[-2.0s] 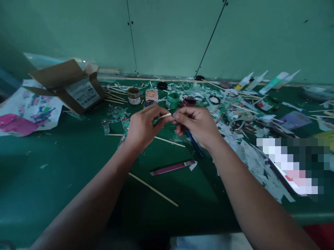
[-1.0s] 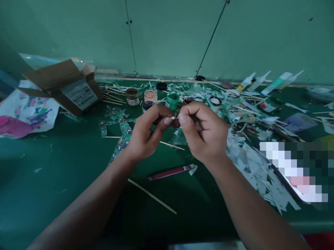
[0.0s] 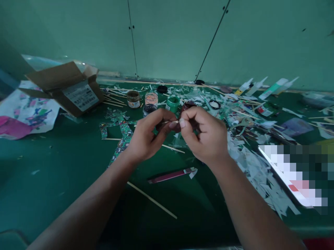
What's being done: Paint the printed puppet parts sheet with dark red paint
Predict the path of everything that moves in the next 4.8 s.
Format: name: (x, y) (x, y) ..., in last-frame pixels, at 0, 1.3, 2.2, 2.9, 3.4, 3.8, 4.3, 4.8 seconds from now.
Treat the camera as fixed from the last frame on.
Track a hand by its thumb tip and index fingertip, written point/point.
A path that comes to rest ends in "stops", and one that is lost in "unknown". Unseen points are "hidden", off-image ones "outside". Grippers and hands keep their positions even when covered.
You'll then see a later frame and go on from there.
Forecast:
thin wooden stick: (171, 122) (158, 125) (154, 128) (158, 124) (160, 125) stops
left hand: (174, 125)/(174, 125) (167, 126)/(169, 128) (163, 127)/(168, 126) (169, 125)/(164, 126) (169, 126)/(165, 126) (168, 124)/(170, 124) (168, 125)/(171, 127) (169, 126)/(172, 122)
right hand: (183, 122)/(184, 130) (174, 123)/(174, 128) (174, 124)/(174, 130) (167, 123)/(168, 131) (169, 123)/(170, 132) (176, 119)/(175, 125) (175, 124)/(177, 129) (176, 124)/(177, 128)

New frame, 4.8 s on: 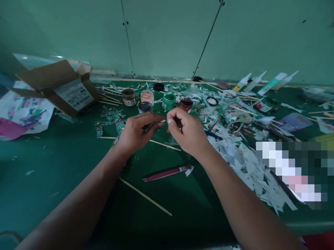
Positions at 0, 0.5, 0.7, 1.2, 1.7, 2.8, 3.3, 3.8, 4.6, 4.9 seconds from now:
thin wooden stick: (154, 123) (148, 124) (145, 125) (142, 126) (140, 125) (139, 122) (138, 124) (139, 124) stops

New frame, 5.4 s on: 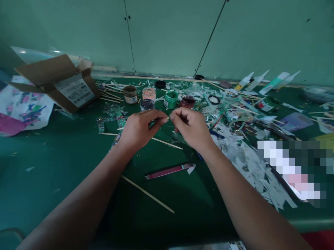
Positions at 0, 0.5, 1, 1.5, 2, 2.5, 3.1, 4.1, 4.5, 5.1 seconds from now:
thin wooden stick: (145, 123) (144, 123) (143, 124) (139, 123) (142, 123) (158, 119) stops

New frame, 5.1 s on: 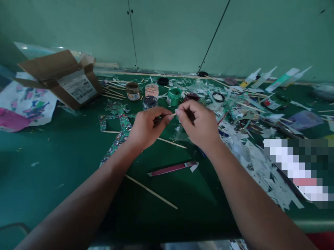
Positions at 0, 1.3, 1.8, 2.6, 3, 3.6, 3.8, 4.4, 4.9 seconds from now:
thin wooden stick: (161, 117) (138, 120) (147, 118) (150, 118) (149, 119) (149, 120) (151, 120) (146, 117) (144, 117)
left hand: (173, 117)/(173, 118) (159, 119)/(165, 126) (170, 116)/(169, 115) (169, 120)/(171, 119) (168, 119)/(171, 122) (168, 119)/(166, 127) (173, 122)/(172, 125) (169, 118)/(168, 116) (168, 119)/(169, 116)
right hand: (178, 112)/(179, 118) (168, 116)/(168, 123) (177, 108)/(175, 114) (179, 118)/(185, 128) (177, 119)/(179, 127) (174, 120)/(177, 128) (177, 120)/(181, 131) (287, 66)/(259, 79) (191, 124)/(197, 111)

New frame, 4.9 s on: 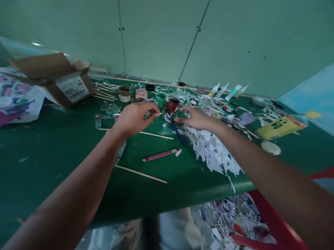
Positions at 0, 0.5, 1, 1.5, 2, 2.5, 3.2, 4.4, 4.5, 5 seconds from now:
thin wooden stick: (138, 114) (142, 117) (148, 115) (148, 117) (149, 118) (147, 116) (153, 116) (158, 125) (157, 130) (154, 129)
blue-handled scissors: (178, 128) (191, 113) (190, 123) (185, 122) (187, 124) (187, 125) (190, 125) (194, 136) (194, 137) (191, 136)
left hand: (157, 115)/(158, 114) (160, 116)/(161, 116) (161, 112)/(167, 111) (164, 116)/(165, 123) (166, 114)/(167, 120) (166, 111)/(169, 118) (166, 113)/(169, 118) (175, 123)/(171, 133) (176, 123)/(173, 140) (172, 122)/(170, 128)
right hand: (174, 121)/(178, 113) (187, 113)/(187, 105) (188, 132)/(186, 112) (188, 131)/(181, 110) (191, 128)/(184, 113) (188, 133)/(180, 115) (188, 136)/(181, 117) (194, 148)/(183, 129) (194, 149)/(183, 129) (193, 150)/(180, 132)

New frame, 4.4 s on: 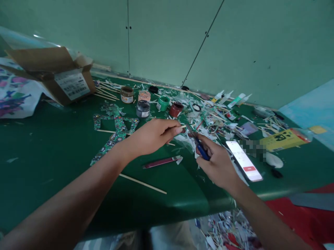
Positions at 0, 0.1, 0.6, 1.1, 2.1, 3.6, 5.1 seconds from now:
thin wooden stick: (162, 131) (161, 136) (157, 134) (165, 134) (169, 139) (154, 121) (150, 135)
blue-handled scissors: (199, 144) (199, 145) (196, 144) (200, 145) (201, 145) (198, 107) (189, 131)
left hand: (181, 130)/(175, 140) (182, 131)/(178, 148) (177, 129)/(174, 134) (189, 130)/(181, 142) (188, 131)/(186, 143) (164, 120)/(163, 116) (169, 133)/(169, 134)
right hand: (198, 158)/(187, 136) (199, 158)/(187, 136) (197, 159)/(184, 139) (201, 158)/(188, 135) (201, 160)/(189, 140) (192, 117)/(197, 101) (203, 122)/(198, 121)

